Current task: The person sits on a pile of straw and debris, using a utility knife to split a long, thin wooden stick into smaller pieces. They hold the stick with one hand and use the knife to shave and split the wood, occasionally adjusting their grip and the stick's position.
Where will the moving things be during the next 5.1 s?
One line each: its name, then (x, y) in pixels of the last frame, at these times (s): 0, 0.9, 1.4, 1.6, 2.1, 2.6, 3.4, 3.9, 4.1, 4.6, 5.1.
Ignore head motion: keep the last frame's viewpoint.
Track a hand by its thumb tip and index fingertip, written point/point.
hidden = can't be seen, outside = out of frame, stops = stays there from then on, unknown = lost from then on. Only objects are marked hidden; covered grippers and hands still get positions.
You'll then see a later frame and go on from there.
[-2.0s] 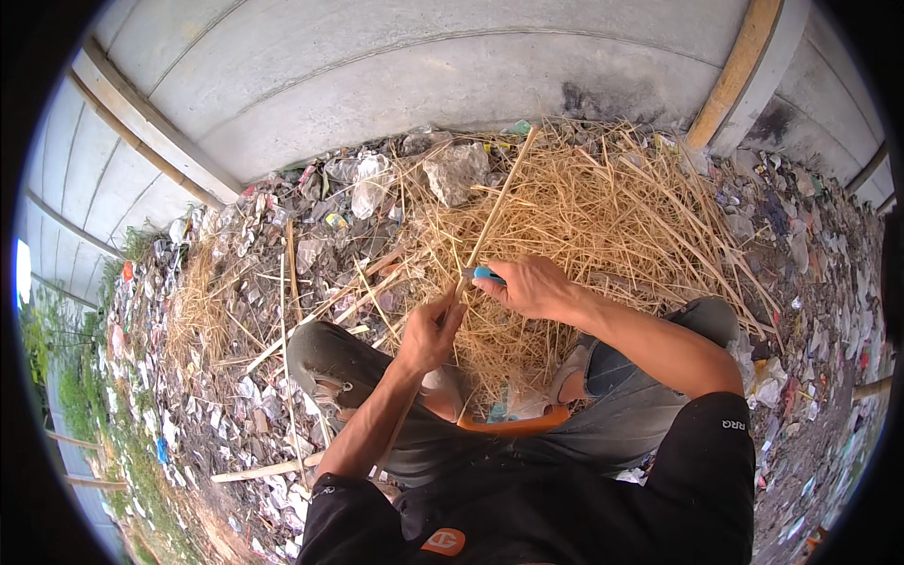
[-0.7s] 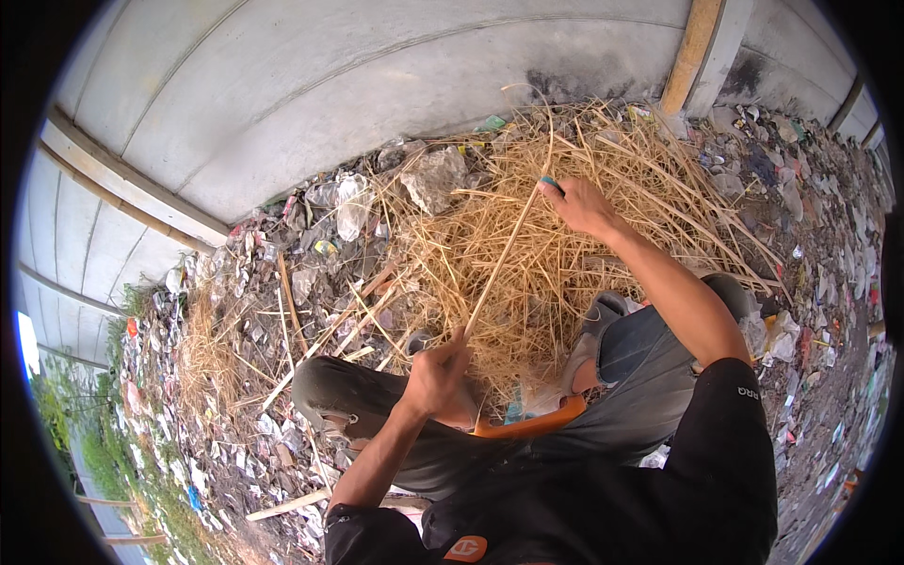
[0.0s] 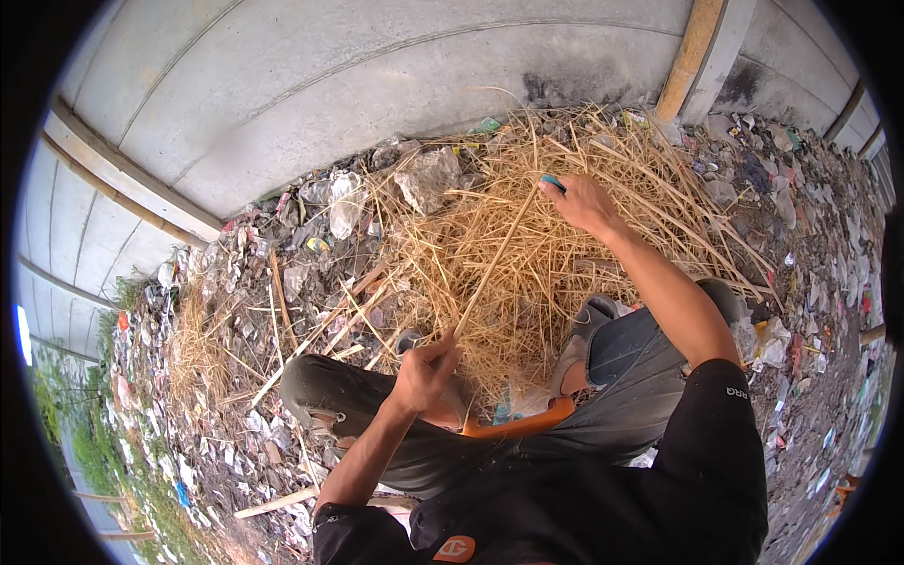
long thin wooden stick: (472, 307) (475, 308) (461, 295) (451, 289) (451, 286) (462, 303) (464, 300) (470, 306) (470, 303) (429, 285) (450, 295)
blue utility knife: (555, 184) (556, 169) (575, 148) (526, 186) (470, 275) (548, 179) (549, 179) (569, 152) (596, 170) (496, 223) (488, 239)
left hand: (457, 352)/(451, 333) (460, 357)/(451, 335) (446, 345)/(455, 329) (436, 334)/(450, 322) (442, 334)/(451, 328) (443, 352)/(455, 336) (442, 347)/(455, 339) (450, 353)/(461, 339) (446, 351)/(462, 341) (419, 319)/(439, 304) (441, 326)/(456, 311)
right hand: (544, 186)/(567, 206) (546, 173)/(547, 164) (561, 143)/(571, 164) (517, 185)/(534, 209) (468, 274)/(493, 277) (537, 179)/(554, 193) (535, 183)/(538, 162) (555, 161)/(566, 171) (577, 143)/(575, 156) (487, 223)/(509, 248) (479, 243)/(499, 252)

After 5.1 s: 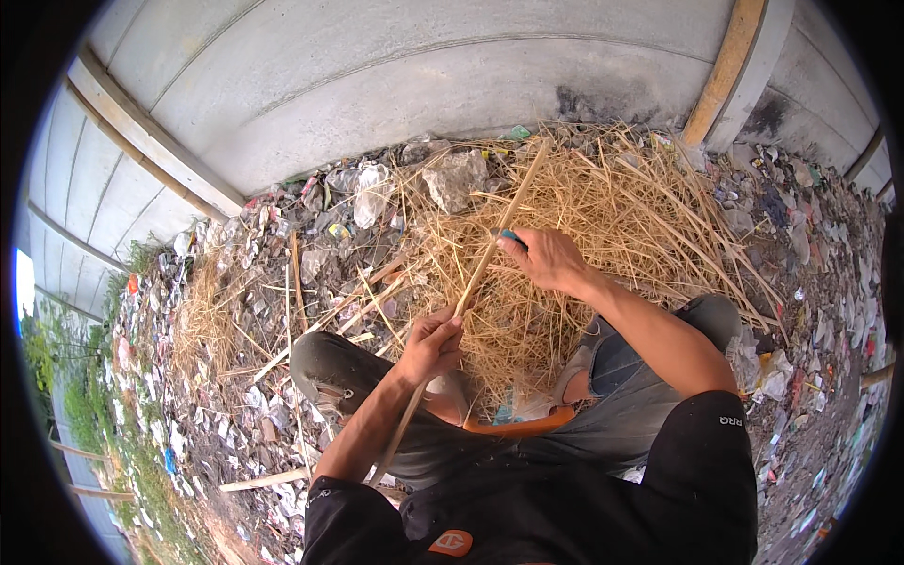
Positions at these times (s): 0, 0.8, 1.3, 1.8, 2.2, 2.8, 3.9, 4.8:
long thin wooden stick: (470, 288) (487, 295) (487, 296) (494, 302) (457, 282) (472, 275) (490, 301) (470, 283)
blue utility knife: (513, 239) (583, 183) (584, 177) (640, 153) (576, 179) (490, 289) (582, 171) (504, 262)
left hand: (458, 318)/(474, 305) (460, 338)/(477, 326) (463, 337)/(480, 327) (466, 342)/(484, 334) (435, 313)/(460, 318) (465, 322)/(466, 290) (469, 347)/(477, 315) (460, 312)/(472, 307)
right hand: (504, 242)/(522, 253) (569, 187)/(582, 190) (573, 178)/(578, 162) (614, 144)/(620, 164) (563, 177)/(572, 188) (486, 285)/(519, 293) (575, 173)/(581, 161) (497, 265)/(529, 286)

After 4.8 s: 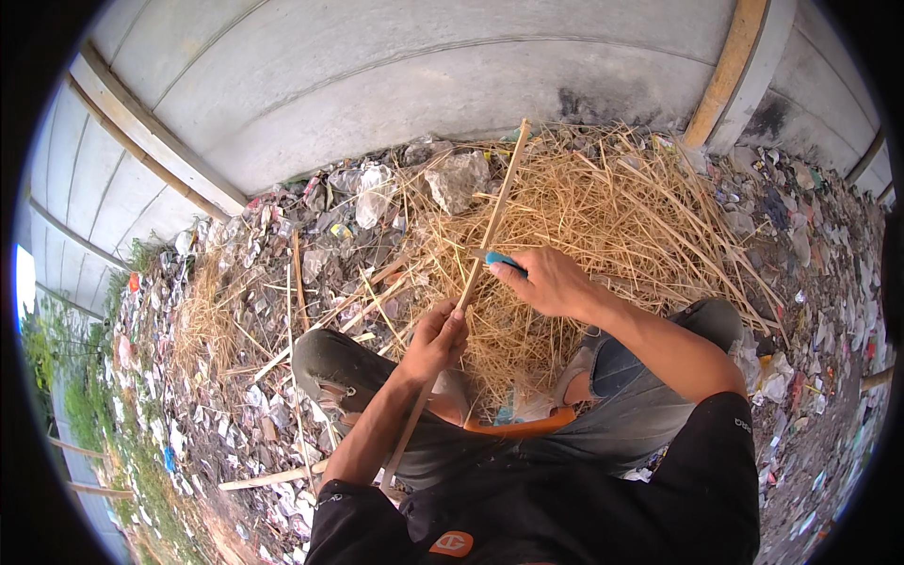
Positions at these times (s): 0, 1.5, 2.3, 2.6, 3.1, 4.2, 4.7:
long thin wooden stick: (470, 284) (479, 290) (488, 301) (486, 312) (490, 313) (507, 316) (475, 290)
blue utility knife: (504, 263) (489, 307) (570, 196) (572, 194) (576, 184) (625, 167) (586, 172)
left hand: (460, 312)/(473, 308) (462, 337)/(460, 319) (467, 347)/(466, 324) (471, 349)/(475, 329) (473, 351)/(478, 337) (479, 361)/(484, 346) (461, 332)/(472, 318)
right hand: (497, 266)/(529, 287) (486, 302)/(520, 314) (559, 197)/(582, 219) (563, 198)/(584, 208) (564, 194)/(570, 176) (602, 169)/(608, 185) (572, 174)/(586, 194)

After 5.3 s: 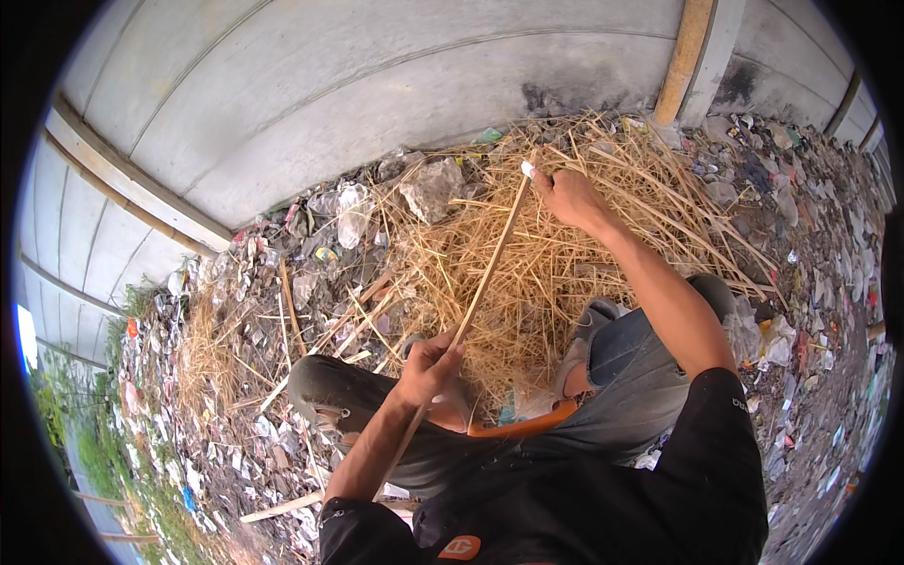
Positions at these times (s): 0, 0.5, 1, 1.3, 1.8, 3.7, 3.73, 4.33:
blue utility knife: (535, 175) (520, 189) (516, 196) (509, 211) (470, 323) (513, 198) (513, 198) (560, 168)
left hand: (460, 347)/(470, 328) (456, 345)/(465, 330) (457, 343)/(465, 328) (457, 337)/(465, 325) (456, 334)/(464, 323) (463, 350)/(468, 328) (461, 348)/(469, 329) (445, 342)/(466, 356)
right hand: (533, 174)/(559, 208) (509, 200)/(538, 234) (506, 209)/(533, 248) (496, 217)/(523, 255) (457, 315)/(501, 337) (494, 215)/(520, 232) (495, 215)/(521, 232) (524, 180)/(540, 196)

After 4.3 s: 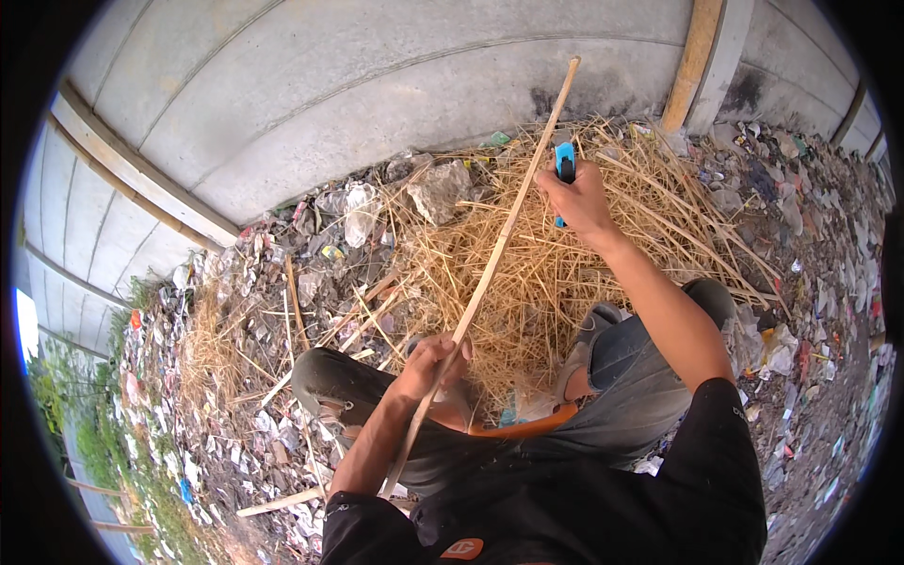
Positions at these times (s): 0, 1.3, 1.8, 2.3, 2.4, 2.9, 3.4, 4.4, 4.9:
long thin wooden stick: (480, 290) (483, 293) (503, 304) (497, 300) (491, 295) (218, 268) (80, 291) (477, 289) (506, 264)
blue utility knife: (565, 171) (552, 180) (597, 155) (572, 169) (559, 179) (504, 230) (486, 267) (519, 236) (550, 189)
left hand: (448, 341)/(468, 355) (461, 349)/(483, 358) (473, 363)/(492, 376) (475, 364)/(479, 370) (473, 357)/(474, 364) (222, 257)/(236, 262) unknown
right hand: (529, 182)/(545, 198) (522, 171)/(525, 189) (582, 114)/(569, 131) (543, 155)/(537, 160) (525, 180)/(524, 185) (485, 258)/(498, 256) (473, 295)/(484, 289) (490, 224)/(504, 243) (528, 165)/(534, 178)

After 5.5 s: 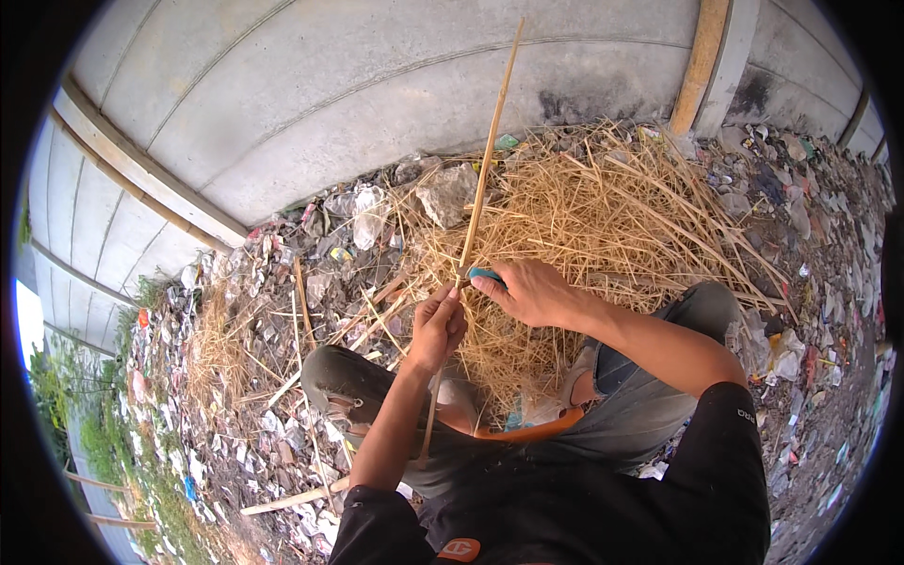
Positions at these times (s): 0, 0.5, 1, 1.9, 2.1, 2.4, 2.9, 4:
long thin wooden stick: (468, 249) (468, 257) (469, 267) (446, 258) (461, 254) (465, 295) (468, 315) (499, 366)
blue utility knife: (486, 275) (482, 291) (482, 275) (478, 275) (471, 289) (494, 234) (539, 195) (526, 333)
left hand: (453, 290)/(465, 298) (458, 306)/(462, 320) (462, 300)/(470, 306) (442, 304)/(452, 291) (452, 311)/(464, 311) (467, 352)/(474, 342) (452, 416)/(467, 390) (487, 434)/(503, 414)
right hand: (479, 279)/(508, 290) (472, 298)/(503, 300) (471, 286)/(505, 284) (471, 280)/(503, 288) (465, 297)/(498, 302) (503, 224)/(524, 248) (532, 199)/(547, 220) (498, 335)/(510, 347)

